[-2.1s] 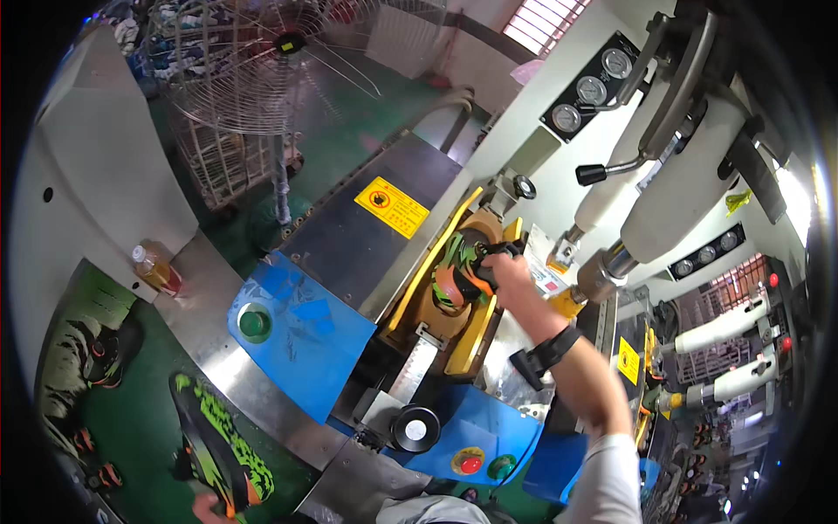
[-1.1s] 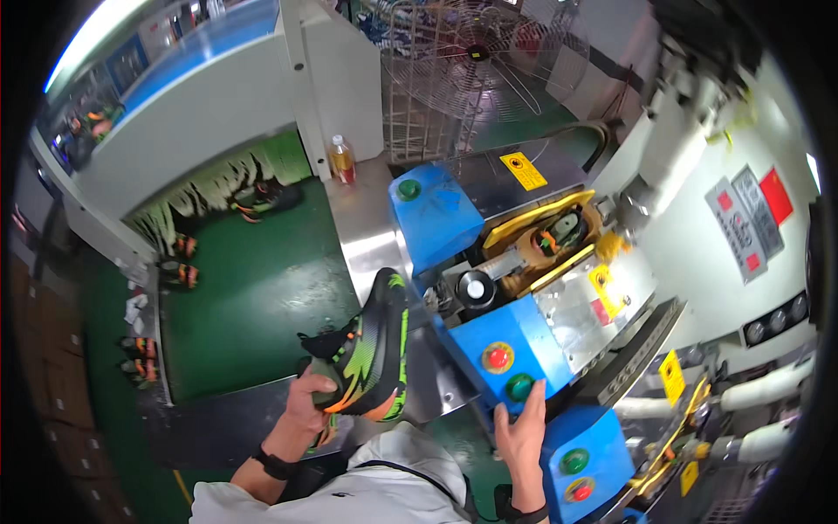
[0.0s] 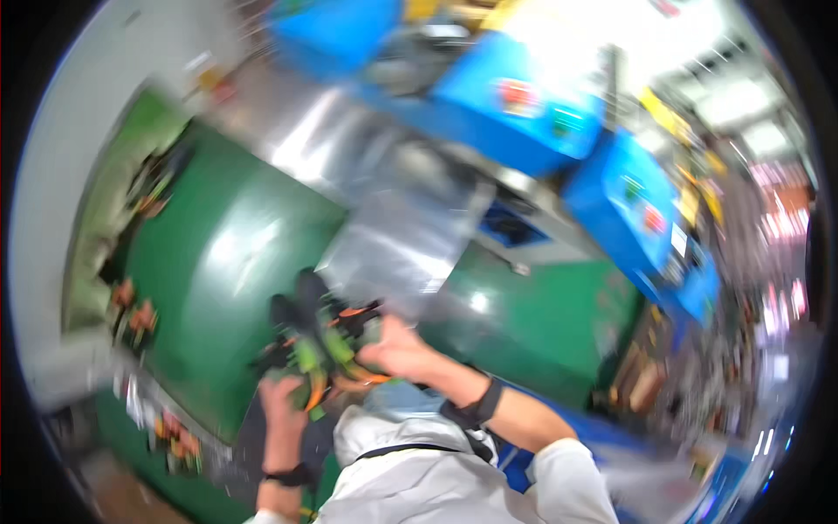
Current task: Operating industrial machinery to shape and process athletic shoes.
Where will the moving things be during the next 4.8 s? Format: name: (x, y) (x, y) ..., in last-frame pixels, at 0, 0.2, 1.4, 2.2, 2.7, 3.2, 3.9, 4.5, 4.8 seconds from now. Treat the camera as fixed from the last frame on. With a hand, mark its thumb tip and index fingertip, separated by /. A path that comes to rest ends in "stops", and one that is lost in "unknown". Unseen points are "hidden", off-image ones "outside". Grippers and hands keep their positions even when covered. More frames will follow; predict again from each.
black and green sneaker: (293, 356) (348, 372) hidden hidden hidden hidden hidden hidden hidden
black and green sneaker: (338, 330) (418, 360) hidden hidden hidden hidden hidden hidden hidden
black and green sneaker: (136, 325) (136, 325) (136, 325) (150, 394) (308, 335) (600, 361) (726, 317) (711, 209) (679, 184)
black and green sneaker: hidden hidden hidden hidden hidden (749, 219) (691, 182) (751, 290) (589, 368)
left hand: (300, 387)/(297, 360) (342, 416)/(330, 353) (468, 440)/(482, 421) (216, 416)/(203, 417) (212, 392)/(200, 357) (545, 379)/(515, 319) (678, 175)/(675, 154) (694, 358)/(672, 274) (542, 442)/(525, 417)
right hand: (365, 354)/(355, 315) (459, 422)/(469, 364) (553, 488)/(554, 482) (157, 390)/(155, 369) (385, 374)/(382, 326) (613, 376)/(592, 341) (715, 357)/(712, 339) (713, 199)/(702, 195) (676, 172)/(675, 170)

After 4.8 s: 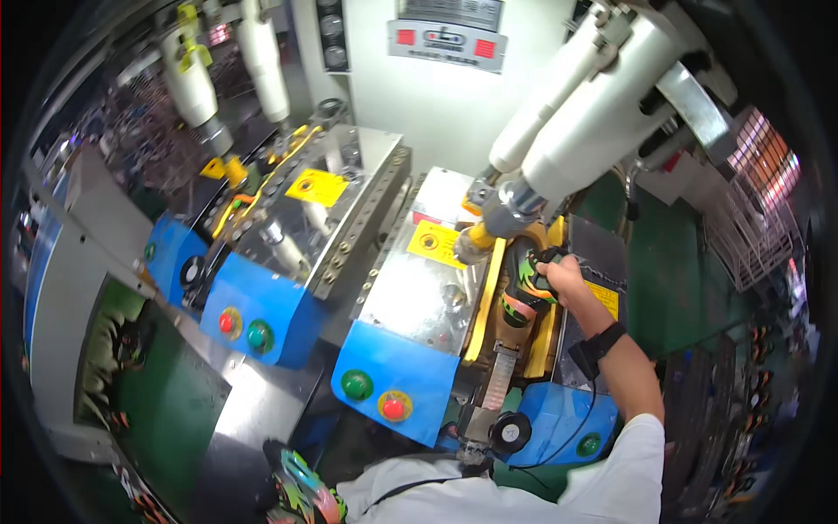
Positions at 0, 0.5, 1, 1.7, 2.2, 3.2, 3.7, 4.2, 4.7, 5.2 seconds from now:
black and green sneaker: (240, 199) (240, 199) (240, 199) (240, 199) (240, 199) (240, 199) (240, 199) (255, 191) (158, 330) (164, 339)
black and green sneaker: (301, 487) (305, 461) (287, 461) (227, 460) stops
black and green sneaker: (130, 343) (130, 343) (130, 343) (130, 343) (130, 343) (160, 460) (256, 398) (246, 312) (292, 205) (295, 202)
left hand: outside/(285, 509) (286, 477)/(281, 444) (270, 479)/(267, 449) (245, 464)/(228, 450) (175, 462)/(164, 457) (166, 470)/(178, 452) (226, 304)/(211, 278) (251, 199)/(257, 190) (159, 378)/(166, 367) (171, 387)/(182, 371)
right hand: (533, 267)/(536, 264) (522, 282)/(543, 270) (329, 362)/(343, 332) (258, 451)/(255, 432) (136, 354)/(121, 333) (188, 497)/(189, 460) (286, 436)/(305, 409) (261, 360)/(293, 341) (295, 178)/(308, 181) (294, 193)/(311, 180)

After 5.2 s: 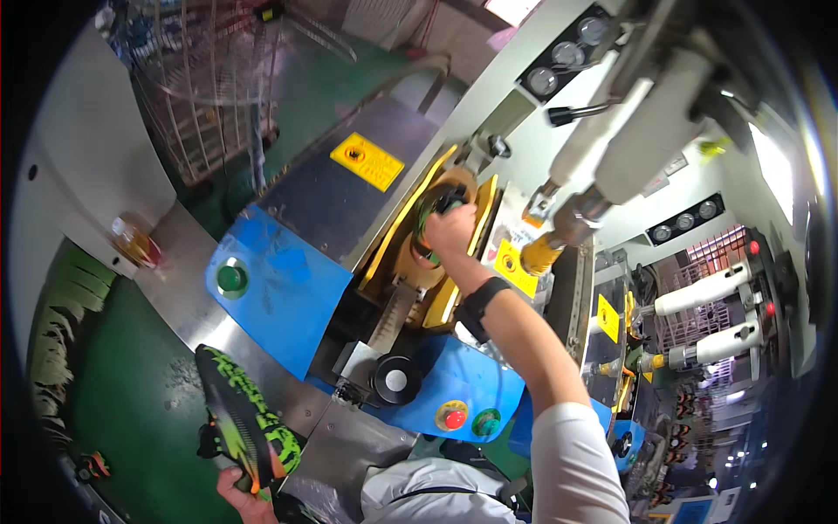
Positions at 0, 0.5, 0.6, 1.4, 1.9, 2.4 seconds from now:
black and green sneaker: (246, 422) (301, 481) (317, 502) outside outside outside
black and green sneaker: (302, 520) (302, 520) (302, 520) (302, 520) outside hidden
left hand: (239, 471)/(240, 436) (302, 516)/(283, 476) outside/(289, 493) outside outside outside
right hand: (447, 214)/(472, 207) (459, 432)/(487, 397) (444, 442)/(472, 404) outside/(344, 507) outside unknown

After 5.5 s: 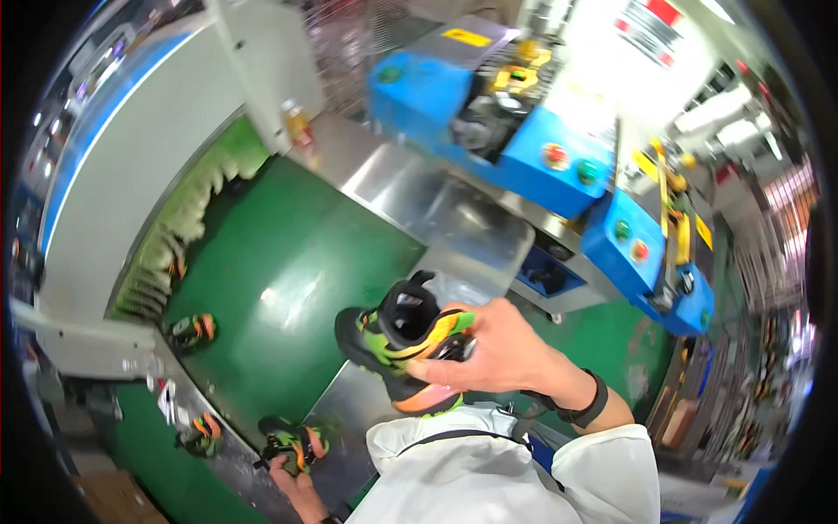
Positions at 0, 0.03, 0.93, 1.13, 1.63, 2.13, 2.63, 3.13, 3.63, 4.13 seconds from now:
black and green sneaker: (403, 343) (422, 353) outside outside outside outside outside outside outside outside
black and green sneaker: (293, 443) (301, 433) (596, 482) outside outside outside outside outside outside outside
left hand: (282, 457)/(275, 440) (287, 449)/(280, 432) (567, 453)/(601, 430) (564, 509)/(592, 494) outside outside outside outside/(614, 521) outside/(617, 522) outside
right hand: (419, 373)/(430, 338) (435, 382)/(447, 347) outside outside outside outside outside outside outside outside

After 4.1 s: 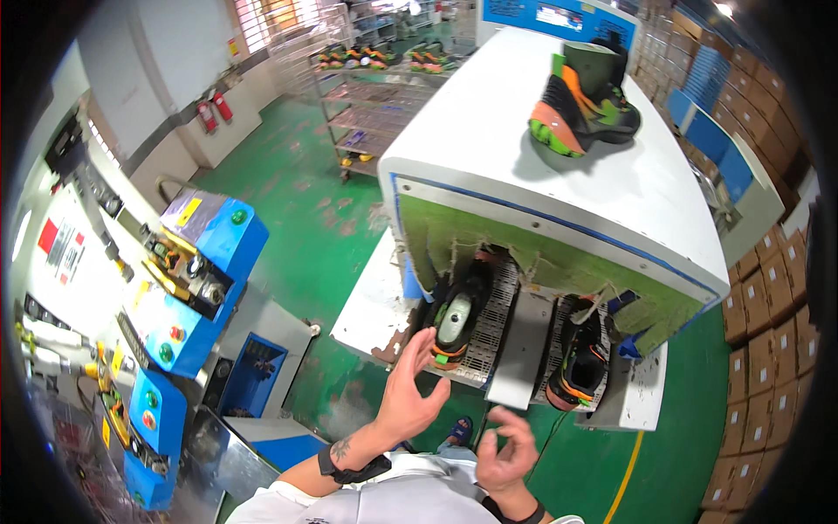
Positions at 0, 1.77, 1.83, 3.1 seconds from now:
black and green sneaker: hidden outside outside (221, 214)
left hand: (444, 380)/(422, 331) outside outside (167, 250)/(167, 254)
right hand: (487, 431)/(498, 428) outside outside (231, 209)/(236, 206)

